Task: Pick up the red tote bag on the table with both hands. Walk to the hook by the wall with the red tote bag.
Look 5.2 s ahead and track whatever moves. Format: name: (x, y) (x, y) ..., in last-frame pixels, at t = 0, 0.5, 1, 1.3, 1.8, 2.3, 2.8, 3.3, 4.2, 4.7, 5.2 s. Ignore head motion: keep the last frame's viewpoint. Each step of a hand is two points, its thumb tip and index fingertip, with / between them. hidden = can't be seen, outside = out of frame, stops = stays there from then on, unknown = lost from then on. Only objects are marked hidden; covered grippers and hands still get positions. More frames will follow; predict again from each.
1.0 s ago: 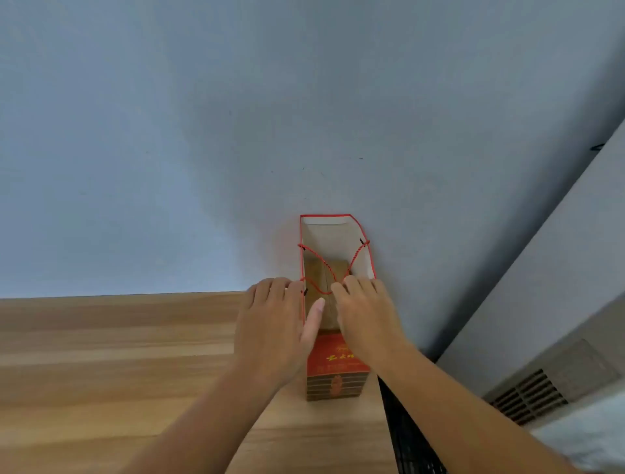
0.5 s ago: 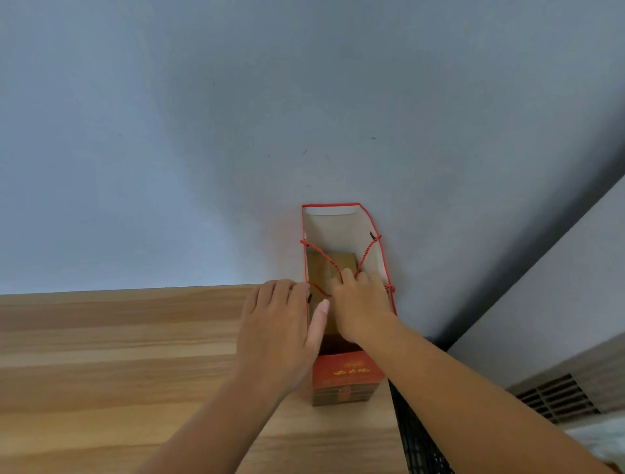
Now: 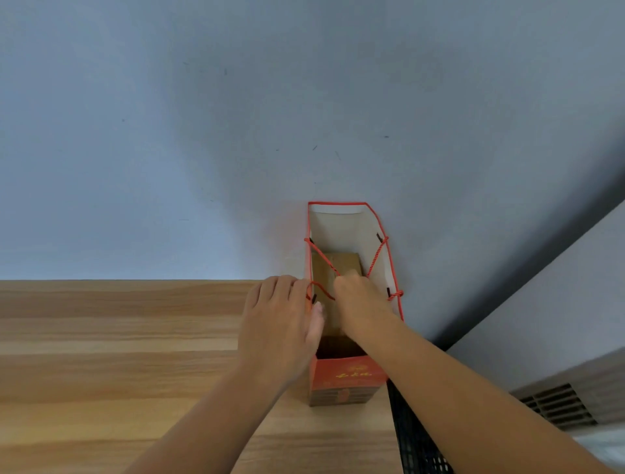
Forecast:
red paper tote bag: (352, 311) (351, 318) (311, 360) (198, 452) outside hidden hidden hidden outside outside outside
left hand: (316, 304)/(306, 294) (362, 276)/(360, 291) (305, 259)/(317, 273) (95, 328)/(133, 322) unknown
right hand: (347, 307)/(342, 295) (343, 250)/(333, 249) (323, 253)/(314, 242) (192, 321)/(177, 314) outside unknown

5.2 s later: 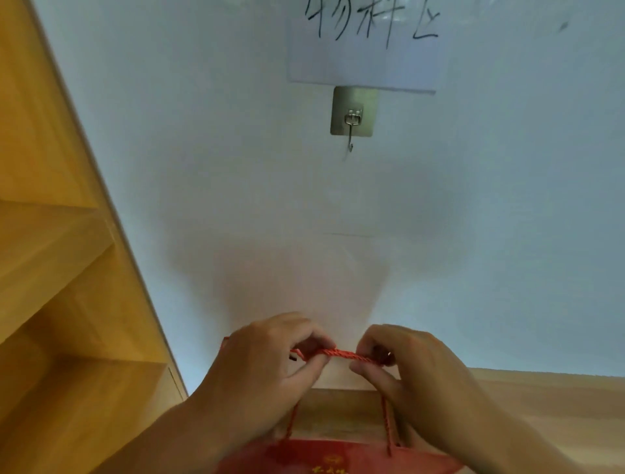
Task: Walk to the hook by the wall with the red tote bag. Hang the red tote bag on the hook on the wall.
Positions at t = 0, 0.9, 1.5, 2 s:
red paper tote bag: (337, 435) (329, 265) (342, 271) (337, 276)
left hand: (332, 356)/(336, 349) (327, 157)/(323, 148) (336, 151)/(329, 147) (341, 173)/(338, 163)
right hand: (347, 361)/(362, 364) (356, 158)/(357, 159) (362, 148)/(366, 150) (349, 175)/(360, 186)

